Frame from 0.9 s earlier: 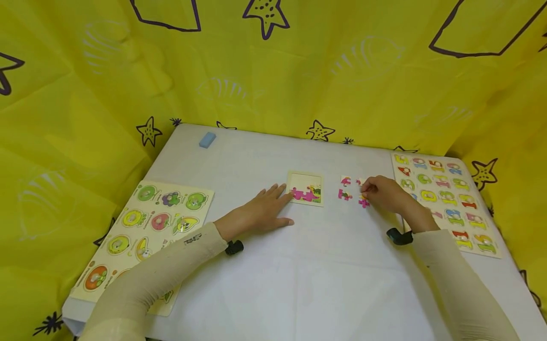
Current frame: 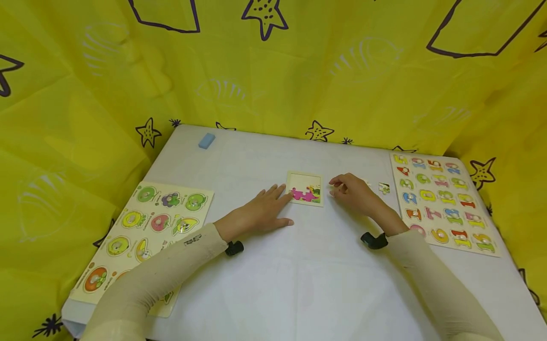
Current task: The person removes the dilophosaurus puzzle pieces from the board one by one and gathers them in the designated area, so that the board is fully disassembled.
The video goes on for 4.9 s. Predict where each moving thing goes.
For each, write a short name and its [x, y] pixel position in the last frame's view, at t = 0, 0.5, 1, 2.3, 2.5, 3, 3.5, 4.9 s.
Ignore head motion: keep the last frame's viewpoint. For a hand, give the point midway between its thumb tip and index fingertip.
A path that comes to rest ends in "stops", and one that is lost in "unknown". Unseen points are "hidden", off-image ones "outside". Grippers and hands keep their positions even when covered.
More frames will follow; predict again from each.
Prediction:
right hand: [335, 189] [321, 190] stops

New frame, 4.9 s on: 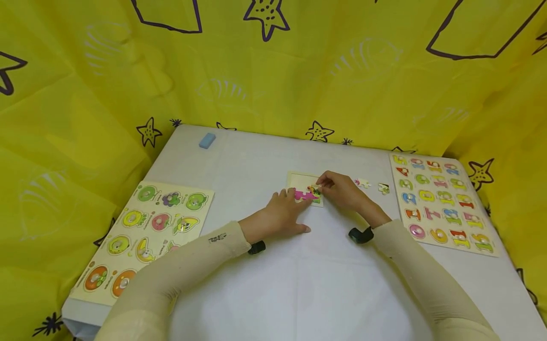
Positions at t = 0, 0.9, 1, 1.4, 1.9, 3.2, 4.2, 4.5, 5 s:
orange and green puzzle piece: [315, 189] [316, 184] [318, 184] [345, 185] [385, 201] hidden [385, 205] stops
left hand: [315, 215] [315, 215] [315, 215] [315, 216] [315, 216] [306, 211] [298, 209] [296, 209] [292, 211]
right hand: [324, 187] [324, 182] [326, 181] [354, 182] [396, 196] [368, 198] [309, 191] [302, 192] [300, 193]

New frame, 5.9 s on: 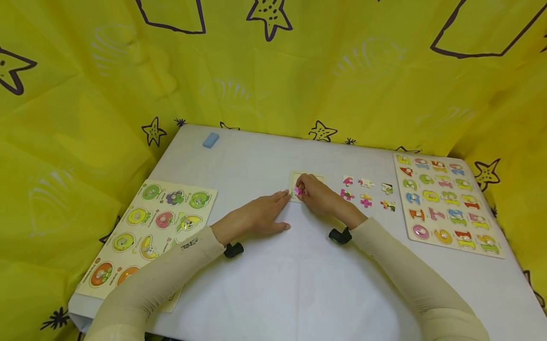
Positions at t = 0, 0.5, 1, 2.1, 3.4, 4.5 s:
pink and green corner puzzle piece: [299, 191] [299, 190] [300, 190] [331, 186] [348, 213] [348, 213]
right hand: [302, 191] [303, 190] [304, 190] [337, 185] [351, 207] [315, 196]

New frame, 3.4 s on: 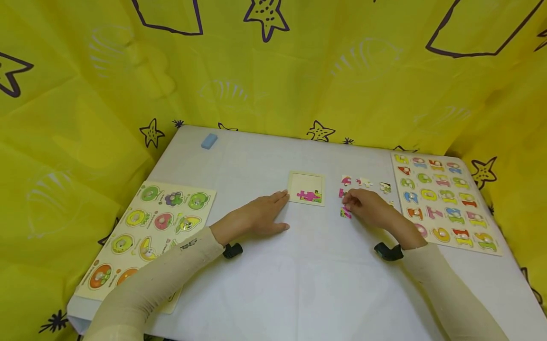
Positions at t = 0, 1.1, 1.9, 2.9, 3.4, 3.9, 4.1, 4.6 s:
mostly pink puzzle piece: [307, 196] [306, 195] [306, 195] [306, 195] [316, 193] [357, 206] [366, 215] [365, 217]
right hand: [350, 207] [313, 196] [313, 196] [313, 195] [325, 193] [367, 207] [374, 213] [372, 215]

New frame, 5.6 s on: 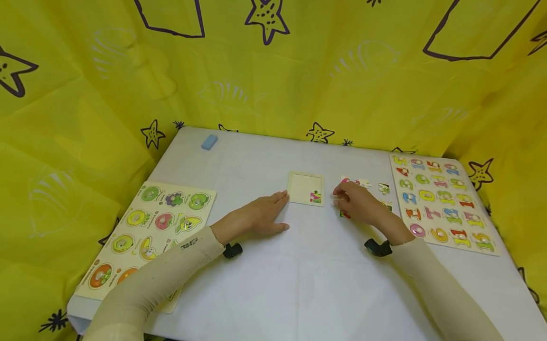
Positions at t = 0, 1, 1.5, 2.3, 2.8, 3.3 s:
green corner puzzle piece with pink patch: [315, 197] [316, 196] [316, 195] [317, 194] [343, 197] [390, 224]
right hand: [339, 200] [319, 194] [318, 195] [321, 193] [352, 195] [396, 217]

